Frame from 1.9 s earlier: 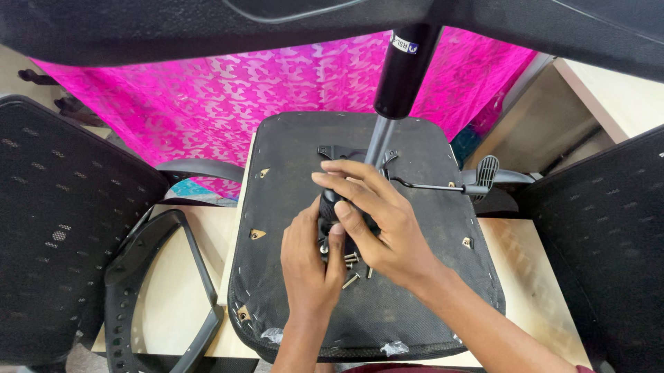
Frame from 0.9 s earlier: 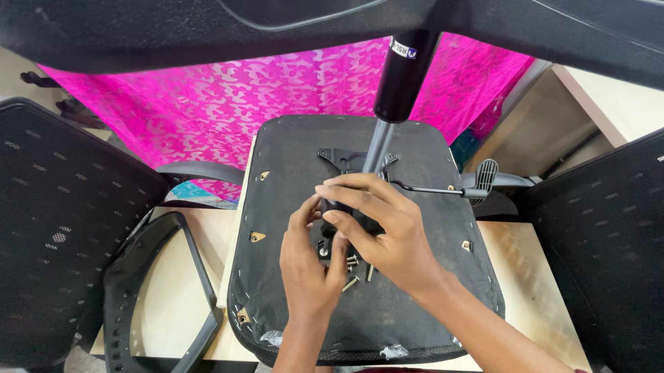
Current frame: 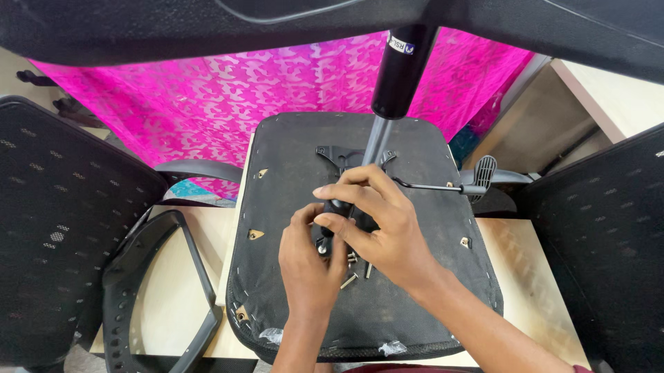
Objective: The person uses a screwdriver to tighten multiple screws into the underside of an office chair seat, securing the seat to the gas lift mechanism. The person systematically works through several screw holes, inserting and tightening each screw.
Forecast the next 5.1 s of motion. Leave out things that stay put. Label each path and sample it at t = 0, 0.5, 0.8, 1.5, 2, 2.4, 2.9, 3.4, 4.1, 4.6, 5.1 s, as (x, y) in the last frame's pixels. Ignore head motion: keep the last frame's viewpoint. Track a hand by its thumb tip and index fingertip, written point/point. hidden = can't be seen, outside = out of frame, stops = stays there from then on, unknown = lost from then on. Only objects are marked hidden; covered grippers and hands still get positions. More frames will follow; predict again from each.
left hand: (343, 226)/(320, 206) (344, 230)/(323, 209) (354, 229)/(324, 203) (349, 229)/(325, 207) (346, 226)/(324, 204) (346, 228)/(323, 206) (352, 235)/(324, 214) (340, 245)/(311, 217) (337, 243)/(309, 216) stops
right hand: (320, 218)/(317, 184) (338, 216)/(325, 189) (327, 214)/(327, 191) (350, 213)/(337, 189) (342, 210)/(329, 182) (338, 211)/(331, 187) (332, 211)/(335, 179) (345, 202)/(329, 176) (340, 203)/(337, 173) (342, 202)/(330, 174) (331, 201)/(328, 171)

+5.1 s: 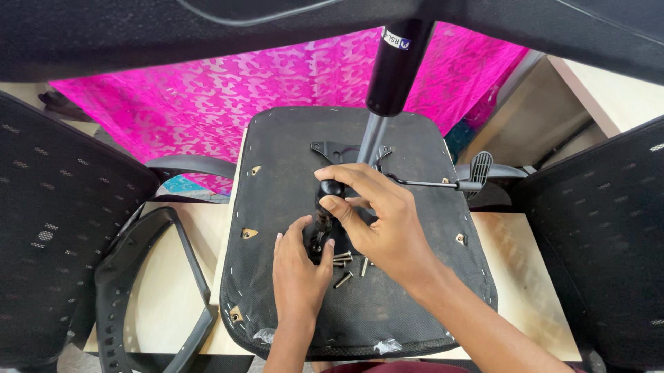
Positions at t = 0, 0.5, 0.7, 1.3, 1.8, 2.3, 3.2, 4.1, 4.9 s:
black-handled screwdriver: (326, 206) (347, 189) (404, 176) (397, 171) (410, 170) (419, 169) (433, 150) (425, 150) (414, 145)
silver screw: hidden hidden hidden hidden (363, 180) (382, 188) hidden hidden hidden
left hand: (329, 240)/(306, 218) (328, 254)/(310, 224) (330, 258)/(314, 237) (334, 273)/(324, 262) (356, 182)/(365, 171) (371, 173)/(377, 179) (335, 185)/(328, 189) stops
right hand: (323, 202)/(320, 171) (343, 186)/(354, 142) (419, 139)/(422, 102) (380, 177)/(378, 156) (376, 180)/(369, 166) (386, 189)/(387, 188) (396, 152)/(400, 139) (386, 150)/(395, 139) (387, 148)/(392, 135)

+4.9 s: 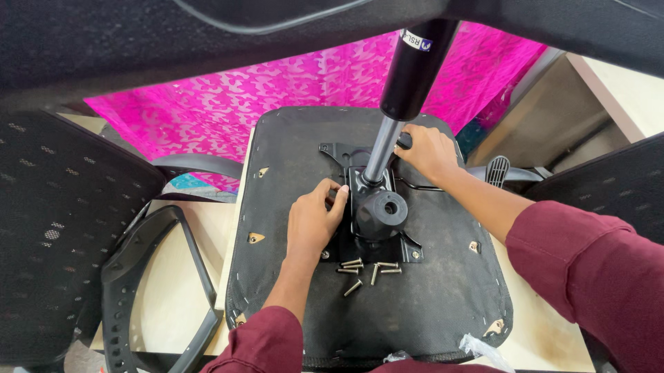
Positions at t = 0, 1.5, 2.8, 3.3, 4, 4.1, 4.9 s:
black-handled screwdriver: (425, 148) (428, 161) (435, 114) (442, 116) (428, 109) (429, 111) (432, 114)
left hand: (346, 188)/(339, 191) (351, 193)/(336, 187) (386, 239)/(367, 185) stops
right hand: (397, 150)/(403, 137) (407, 170)/(400, 148) (447, 86)/(467, 76) (456, 82)/(483, 80) (443, 78)/(445, 52) (446, 83)/(448, 54) (451, 82)/(456, 66)

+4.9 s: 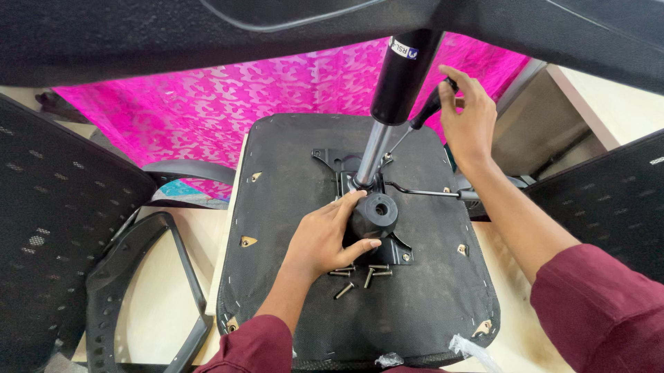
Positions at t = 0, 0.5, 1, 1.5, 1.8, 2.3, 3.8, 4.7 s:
right hand: (441, 87)/(445, 71) (442, 86)/(448, 67) (439, 92)/(448, 74) (440, 94)/(450, 71) (435, 95)/(445, 78) (436, 96)/(447, 74) (435, 99)/(442, 85) (433, 93)/(441, 77)

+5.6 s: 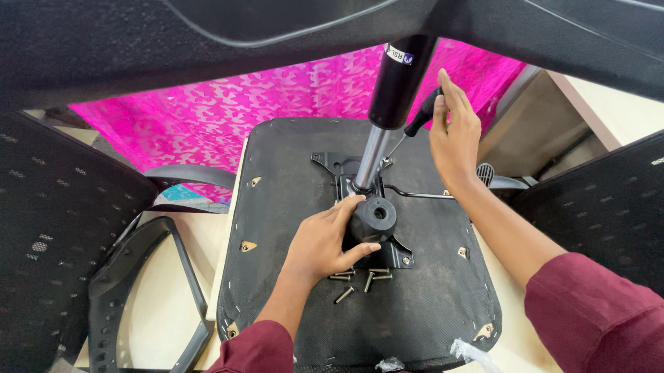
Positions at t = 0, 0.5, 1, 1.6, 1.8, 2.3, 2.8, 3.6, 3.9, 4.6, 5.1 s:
right hand: (436, 92)/(439, 69) (427, 97)/(436, 80) (433, 95)/(438, 67) (430, 100)/(439, 74) (425, 99)/(434, 81) (427, 92)/(434, 64) (423, 95)/(432, 72) (423, 96)/(429, 76) (425, 95)/(429, 73) (420, 92)/(431, 81) (424, 90)/(428, 73)

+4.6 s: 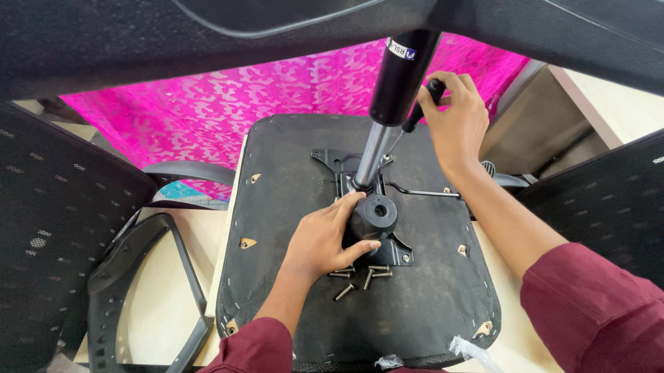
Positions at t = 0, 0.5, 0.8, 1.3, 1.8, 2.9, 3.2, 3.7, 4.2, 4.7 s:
black-handled screwdriver: (413, 119) (411, 119) (414, 120) (411, 116) (413, 119) (406, 174) (400, 179) (444, 179) (390, 216) (387, 224)
silver screw: (344, 292) (344, 292) (344, 292) (344, 292) (344, 292) (344, 292) (343, 286) (321, 202) (304, 137) (321, 147)
left hand: (379, 243)/(361, 191) (379, 243)/(361, 192) (379, 243)/(361, 191) (379, 242)/(361, 191) (379, 242)/(360, 191) (365, 288)/(350, 274) (345, 292)/(336, 283) (307, 221)/(309, 198) (311, 142)/(309, 137) (322, 147)/(319, 145)
right hand: (421, 90)/(433, 78) (426, 87)/(429, 70) (428, 88)/(435, 71) (418, 88)/(427, 70) (415, 91)/(434, 87) (378, 163)/(395, 157) (373, 173)/(387, 166) (402, 164)/(434, 158) (352, 205)/(378, 190) (347, 217)/(371, 200)

